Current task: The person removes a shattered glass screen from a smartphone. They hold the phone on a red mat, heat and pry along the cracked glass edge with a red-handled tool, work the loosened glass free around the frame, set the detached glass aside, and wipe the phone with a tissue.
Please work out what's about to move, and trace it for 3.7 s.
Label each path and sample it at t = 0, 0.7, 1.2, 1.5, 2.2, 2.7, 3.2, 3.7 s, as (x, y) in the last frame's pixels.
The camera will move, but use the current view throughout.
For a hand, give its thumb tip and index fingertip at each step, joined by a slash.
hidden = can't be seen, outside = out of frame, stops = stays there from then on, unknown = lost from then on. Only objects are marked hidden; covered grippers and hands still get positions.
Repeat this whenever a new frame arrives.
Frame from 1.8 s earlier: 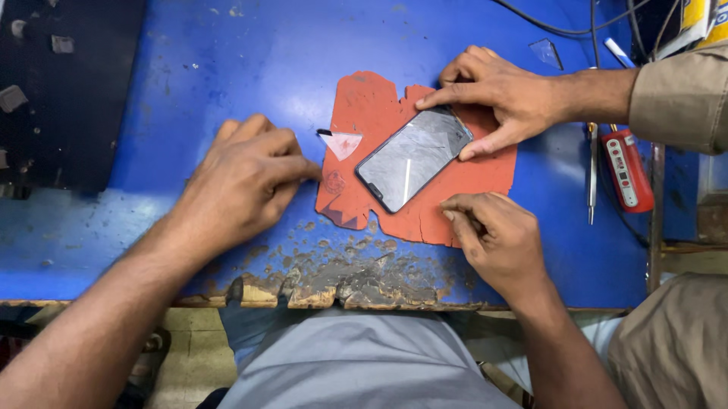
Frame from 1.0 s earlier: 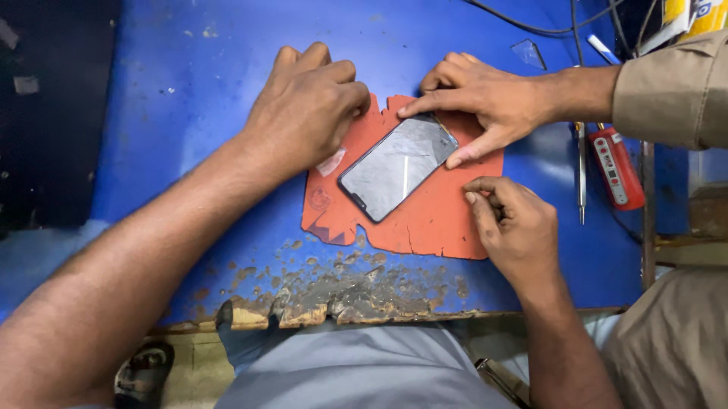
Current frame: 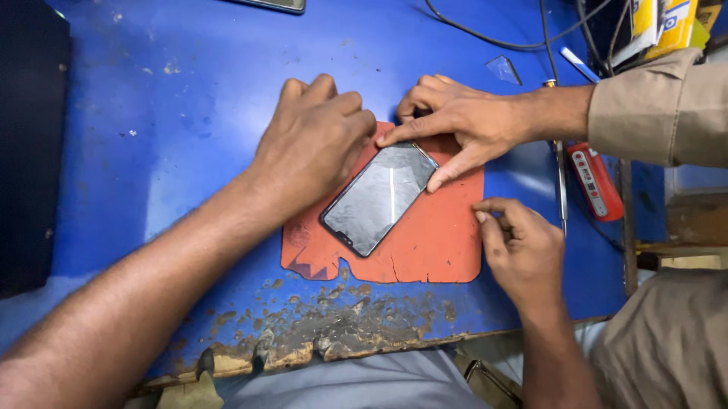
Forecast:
broken glass screen panel: (369, 209) (369, 209) (369, 209) (370, 200) (345, 252) (242, 228) (233, 215) (224, 201)
left hand: (365, 138)/(362, 133) (338, 122)/(338, 115) (339, 135)/(344, 128) (337, 139)/(344, 131) (236, 236)/(245, 221) (89, 171)/(88, 165) (322, 173)/(318, 161) (389, 159)/(392, 158)
right hand: (481, 211)/(479, 202) (462, 211)/(460, 205) (475, 216)/(475, 208) (483, 215)/(483, 206) (434, 200)/(417, 156) (425, 205)/(412, 158) (421, 207)/(415, 175) (426, 204)/(410, 165)

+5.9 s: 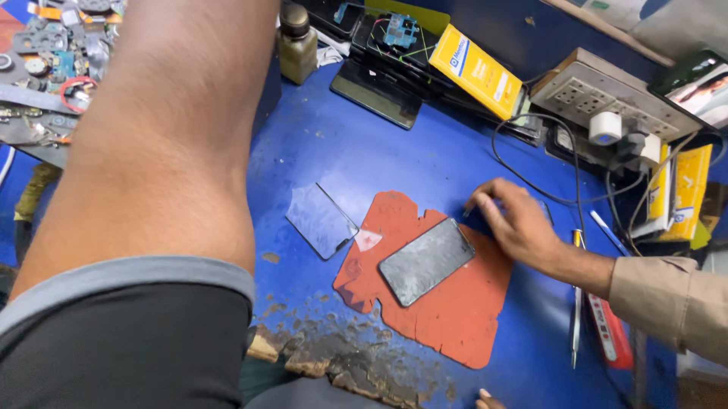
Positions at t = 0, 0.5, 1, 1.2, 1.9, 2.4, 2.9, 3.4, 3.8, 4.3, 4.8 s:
black smartphone: (427, 262) (427, 262) (427, 262) (427, 262) outside outside (550, 364) (404, 306) (412, 304) (411, 300) (406, 295)
red-handled tool with thin metal rod: (609, 329) (609, 329) (609, 329) (609, 329) (542, 354) (458, 373) outside (526, 369) (513, 359) (484, 351) (426, 356)
right hand: (478, 200)/(475, 199) (460, 237)/(440, 193) (483, 321)/(474, 265) (539, 371)/(546, 294) (528, 360)/(549, 334) (459, 394)/(461, 360) (592, 388)/(576, 349) (507, 369)/(527, 341) (491, 362)/(511, 329) (464, 355)/(480, 322) (415, 365)/(429, 324)

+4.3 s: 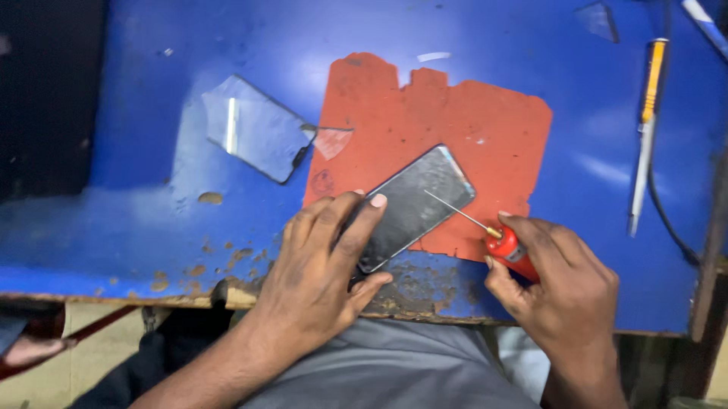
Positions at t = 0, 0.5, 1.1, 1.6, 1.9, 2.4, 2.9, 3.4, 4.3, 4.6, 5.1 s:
black smartphone: (412, 207) (402, 207) (399, 207) (398, 207) (399, 207) (403, 208) (401, 208) (391, 214) stops
red-handled tool with thin metal rod: (514, 253) (424, 276) (416, 276) (421, 284) (430, 295) (447, 315) (472, 333) (427, 358) (418, 354) (421, 363) (443, 315)
left hand: (383, 277)/(376, 196) (362, 254)/(360, 162) (362, 251)/(361, 156) (360, 253)/(375, 178) (358, 255)/(379, 198) (356, 254)/(379, 222) (357, 259)/(377, 225) (352, 355)/(345, 343) (355, 304)/(348, 286) (333, 313)/(316, 303) (230, 142)/(247, 99)
right hand: (489, 256)/(507, 216) (429, 277)/(439, 232) (428, 277)/(435, 237) (431, 285)/(439, 245) (437, 297)/(446, 255) (452, 314)/(458, 271) (468, 330)/(477, 285) (442, 344)/(434, 305) (425, 350)/(426, 299) (424, 360)/(421, 315) (441, 308)/(458, 262)

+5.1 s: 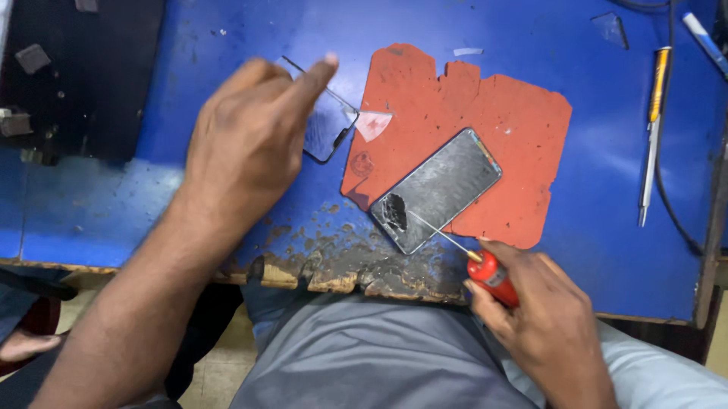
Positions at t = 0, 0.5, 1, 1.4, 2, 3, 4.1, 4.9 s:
red-handled tool with thin metal rod: (495, 281) (458, 269) (451, 271) (459, 271) (462, 268) (488, 291) (540, 306) (488, 315)
left hand: (289, 115)/(314, 71) (385, 230)/(415, 163) (388, 228)/(416, 157) (390, 230)/(418, 153) (382, 229)/(415, 190) (403, 240)/(409, 209) (411, 243)/(416, 200) (420, 308)/(418, 294)
right hand: (474, 288)/(493, 243) (446, 271)/(459, 231) (441, 276)/(449, 233) (447, 274)/(457, 233) (450, 271)/(460, 232) (473, 291)/(486, 252) (518, 311)/(536, 270) (471, 325)/(476, 278)

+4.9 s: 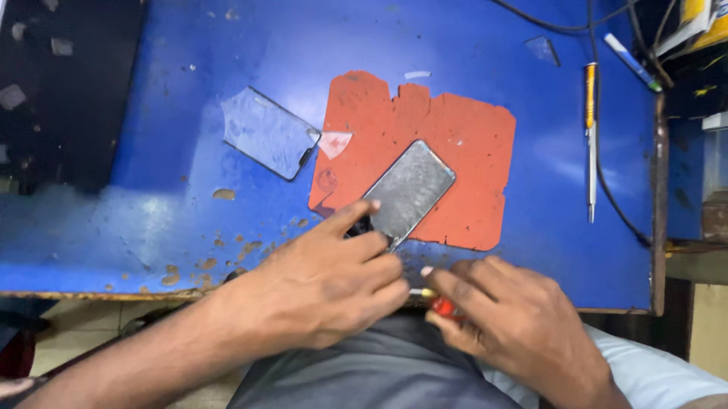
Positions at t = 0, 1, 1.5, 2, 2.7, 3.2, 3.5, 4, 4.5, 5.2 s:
black smartphone: (400, 198) (400, 198) (400, 198) (400, 198) (400, 198) (400, 198) (405, 200) (403, 198) (404, 184) (405, 180)
red-handled tool with thin metal rod: (450, 309) (419, 318) (429, 343) (474, 294) (475, 292) (477, 293) (475, 292) (471, 297) (471, 293) (479, 290)
left hand: (384, 306)/(380, 293) (362, 283)/(351, 274) (334, 294)/(324, 290) (254, 173)/(259, 160) (348, 220)/(338, 214) (293, 164)/(310, 140) (379, 266)/(407, 212) (380, 280)/(408, 209) (402, 265)/(416, 190) (398, 255)/(416, 185)
right hand: (436, 321)/(436, 275) (403, 334)/(403, 287) (412, 367)/(410, 317) (449, 307)/(462, 259) (462, 298)/(466, 259) (462, 299)/(468, 259) (465, 296)/(469, 257) (461, 303)/(467, 263) (460, 298)/(468, 260) (469, 293)/(474, 256)

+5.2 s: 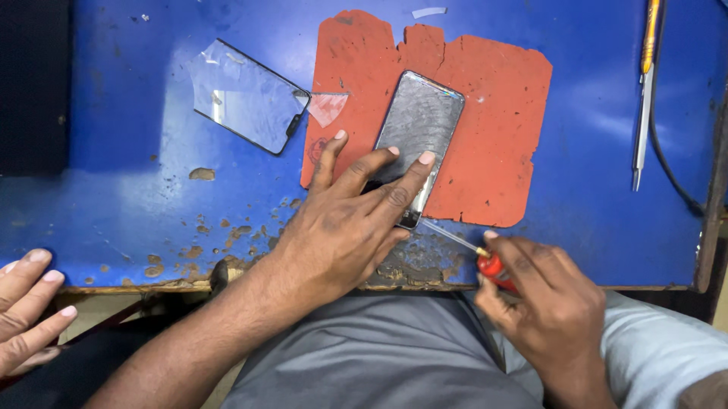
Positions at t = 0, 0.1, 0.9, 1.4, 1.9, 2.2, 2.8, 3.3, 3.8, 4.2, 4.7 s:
red-handled tool with thin metal rod: (498, 272) (495, 264) (501, 268) (519, 265) (552, 253) (478, 243) (457, 248) (460, 250) (453, 241) (447, 244) (449, 246)
left hand: (406, 236)/(427, 155) (406, 235)/(430, 155) (404, 233)/(432, 158) (422, 248)/(442, 201) (304, 225)/(275, 225) (230, 113)/(234, 76) (378, 225)/(381, 134) (381, 225)/(384, 130) (379, 222)/(381, 124) stops
right hand: (487, 274)/(494, 234) (483, 269)/(492, 230) (484, 271)/(494, 229) (502, 272)/(511, 226) (526, 252)/(531, 218) (470, 254)/(473, 212) (452, 256)/(450, 214) (452, 257)/(450, 213) (442, 247)/(443, 203) (438, 250)/(436, 205) (440, 253)/(439, 208)

